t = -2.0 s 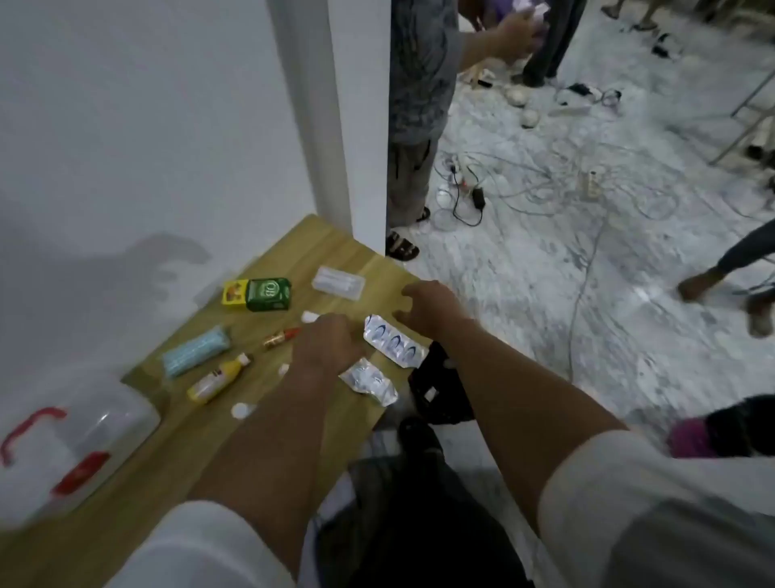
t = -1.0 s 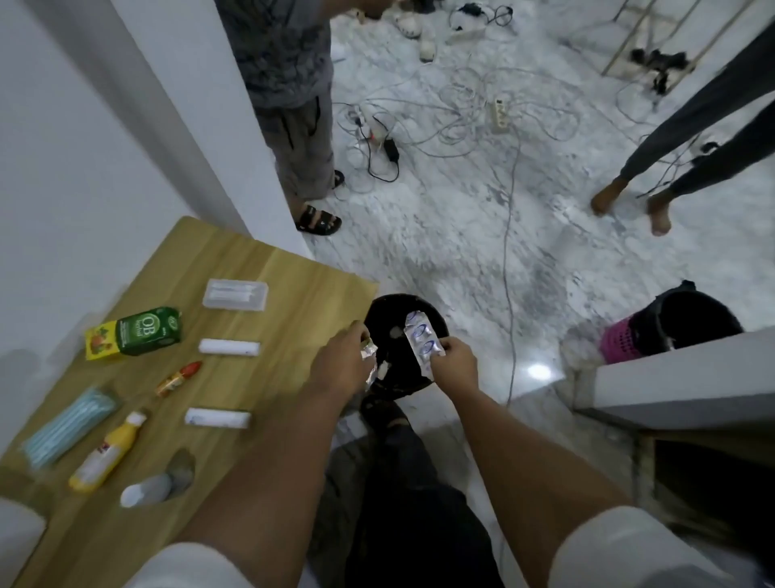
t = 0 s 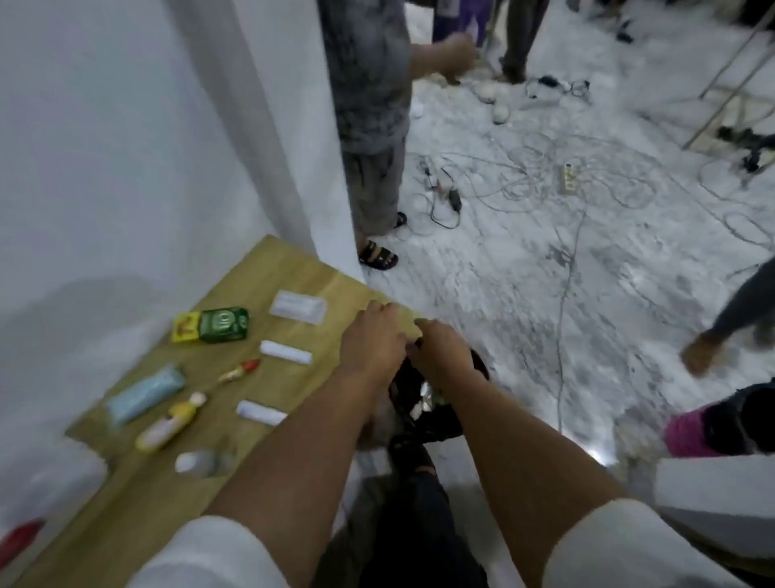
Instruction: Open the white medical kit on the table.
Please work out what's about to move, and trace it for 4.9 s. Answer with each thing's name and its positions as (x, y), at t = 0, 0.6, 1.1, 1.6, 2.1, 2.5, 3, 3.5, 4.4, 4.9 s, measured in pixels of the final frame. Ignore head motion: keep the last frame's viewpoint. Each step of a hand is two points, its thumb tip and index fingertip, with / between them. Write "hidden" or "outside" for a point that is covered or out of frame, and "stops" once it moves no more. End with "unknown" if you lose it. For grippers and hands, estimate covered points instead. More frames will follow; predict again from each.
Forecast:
white medical kit with clear lid and red handle: (42, 500) (42, 500) (31, 487) (65, 519) (84, 552) (87, 552) (86, 559) (82, 560) (115, 518) (107, 534)
left hand: (399, 330)/(393, 316) outside outside outside outside outside outside outside outside outside
right hand: (407, 342)/(414, 332) (15, 460)/(28, 401) outside/(1, 461) (38, 572)/(79, 522) outside outside outside outside outside/(10, 439) (155, 384)/(155, 360)

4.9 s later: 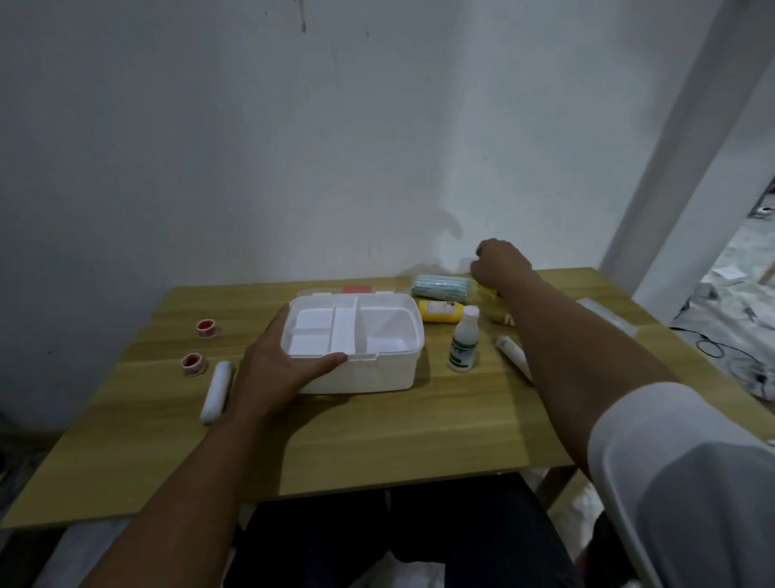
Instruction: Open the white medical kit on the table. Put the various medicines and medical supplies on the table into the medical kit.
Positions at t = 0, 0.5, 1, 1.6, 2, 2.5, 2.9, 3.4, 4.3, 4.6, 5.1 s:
green and yellow medicine box: (511, 284) (511, 284) (506, 278) (412, 308) (375, 328) (368, 331) (374, 335) stops
clear plastic case: (609, 315) (609, 315) (609, 315) (609, 315) (609, 315) (609, 315) (609, 315) (587, 312) (480, 244) (408, 280) (378, 311)
right hand: (476, 267)/(482, 259) (509, 302)/(519, 280) (522, 292)/(537, 269) (429, 307)/(419, 283) (381, 335)/(380, 317) (377, 339)/(376, 330) (395, 293)/(399, 280) (586, 313)/(605, 319) (488, 265)/(507, 241) (423, 299)/(430, 264) (384, 333)/(389, 295)

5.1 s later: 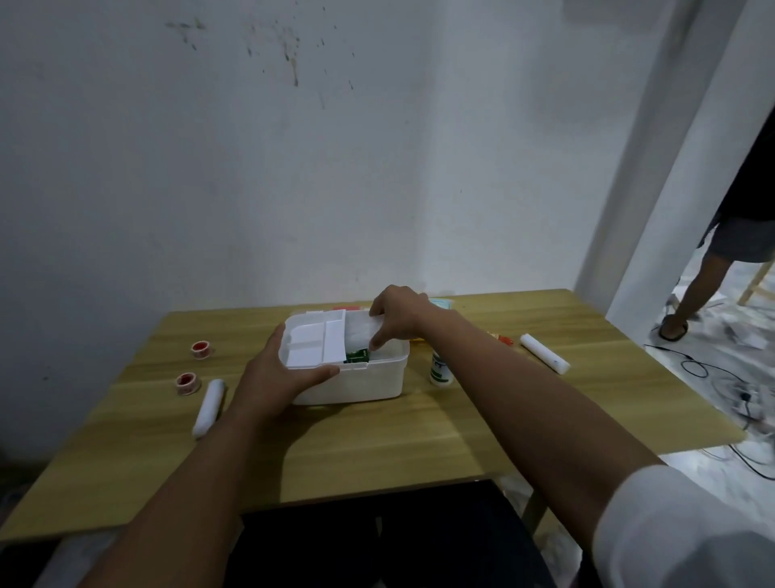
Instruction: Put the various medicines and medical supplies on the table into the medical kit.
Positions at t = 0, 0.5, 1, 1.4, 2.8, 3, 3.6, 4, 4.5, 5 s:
clear plastic case: (363, 330) (351, 341) (354, 343) (354, 343) (354, 343) (354, 343) (354, 343) (354, 343) hidden hidden
pack of blue face masks: (441, 303) (441, 303) (441, 303) (421, 302) (359, 353) (355, 356) hidden hidden hidden hidden
white bottle with green label: (441, 369) (441, 369) (441, 369) (441, 369) (441, 369) (441, 369) (441, 369) (449, 368) (389, 305) (376, 338)
right hand: (368, 350)/(374, 315) (347, 357)/(354, 342) (419, 280)/(417, 274) (441, 322)/(445, 311) (370, 357)/(368, 342) (364, 359)/(364, 351) (379, 318)/(388, 312) (450, 338)/(450, 325) (393, 277)/(397, 271) (373, 318)/(376, 303)

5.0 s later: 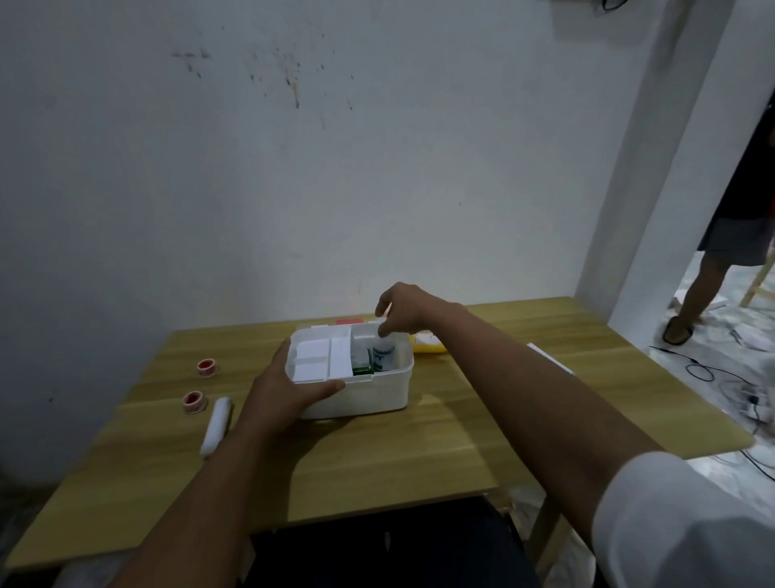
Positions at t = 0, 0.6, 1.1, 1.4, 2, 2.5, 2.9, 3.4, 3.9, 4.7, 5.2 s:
yellow bottle with white cap: (427, 343) (430, 343) (426, 301) (400, 337) (399, 356) stops
small bottle with red cap: (495, 350) (495, 350) (495, 350) (495, 350) (495, 350) (495, 350) (482, 340) (375, 325) (376, 360) (378, 363) (379, 365)
right hand: (378, 332)/(380, 317) (454, 344)/(448, 343) (421, 278)/(430, 263) (390, 316)/(394, 298) (386, 352)/(389, 326) (491, 345)/(499, 341) (476, 343)/(488, 341) (369, 328)/(369, 307) (375, 337)/(371, 337) (377, 366)/(366, 356) (470, 314)/(463, 316)

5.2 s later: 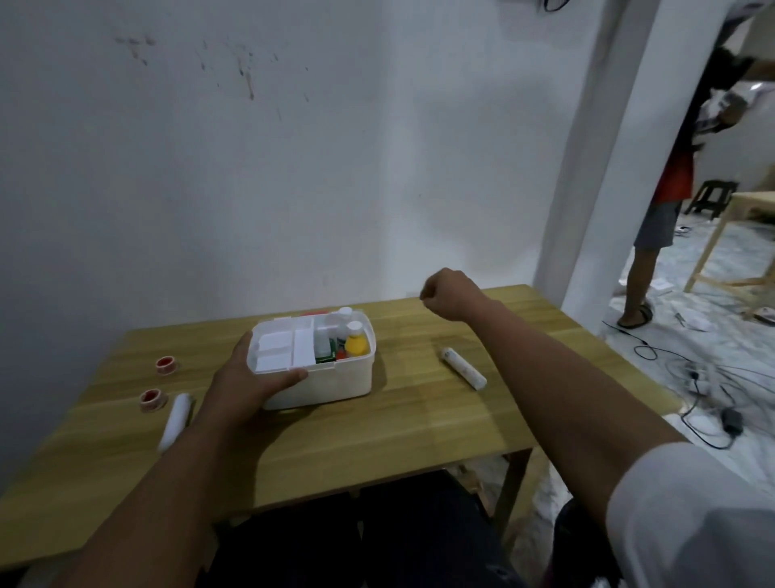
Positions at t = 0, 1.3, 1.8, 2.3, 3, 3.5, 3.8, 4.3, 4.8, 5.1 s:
white medical kit with clear lid and red handle: (314, 359) (314, 360) (315, 361) (314, 362) (314, 361) (314, 361) (318, 357) (352, 351) stops
white wrapped gauze roll: hidden (477, 378) (368, 315) (364, 307) (365, 328) (370, 347) (368, 345) hidden hidden hidden
white wrapped gauze roll: (464, 367) (457, 374) (358, 305) (353, 317) (354, 328) (360, 347) (356, 349) hidden hidden hidden
red and white tape roll: (151, 399) (151, 399) (151, 399) (151, 399) (151, 399) (151, 399) (151, 399) (151, 399) (160, 389) (172, 375)
left hand: (305, 372)/(264, 329) (307, 373)/(265, 329) (308, 373)/(265, 330) (306, 372)/(262, 330) (307, 371)/(269, 330) (307, 371)/(269, 329) (312, 370)/(278, 327) (297, 343)/(281, 318) (170, 392)/(165, 389) (181, 382)/(166, 349)
right hand: (429, 301)/(423, 303) (446, 374)/(454, 357) (345, 307)/(374, 306) (341, 315)/(363, 294) (344, 340)/(348, 306) (352, 339)/(355, 343) (351, 326)/(372, 301) (374, 353)/(379, 312) (371, 349)/(382, 305) (371, 349)/(382, 305)

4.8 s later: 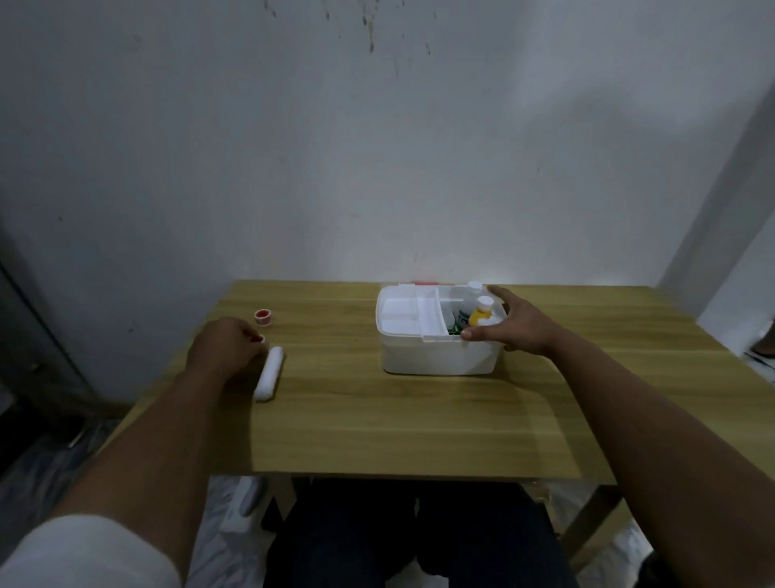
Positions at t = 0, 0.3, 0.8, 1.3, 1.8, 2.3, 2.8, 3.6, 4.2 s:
plain white bandage roll: (269, 373) (269, 373) (269, 373) (269, 373) (269, 373) (269, 373) (269, 373) (295, 363) (441, 308)
red and white tape roll: (258, 339) (268, 327) (269, 330) (272, 332) (361, 290) (385, 310) (407, 327) stops
red and white tape roll: (263, 316) (263, 316) (273, 321) (264, 325) (353, 281) hidden hidden (389, 324) hidden
left hand: (266, 343)/(261, 340) (275, 335)/(265, 302) (285, 341)/(273, 322) (286, 347)/(274, 334) (379, 298)/(370, 280) (432, 326)/(409, 304) (392, 318)/(400, 316) (299, 347)/(288, 343) (442, 290)/(421, 291)

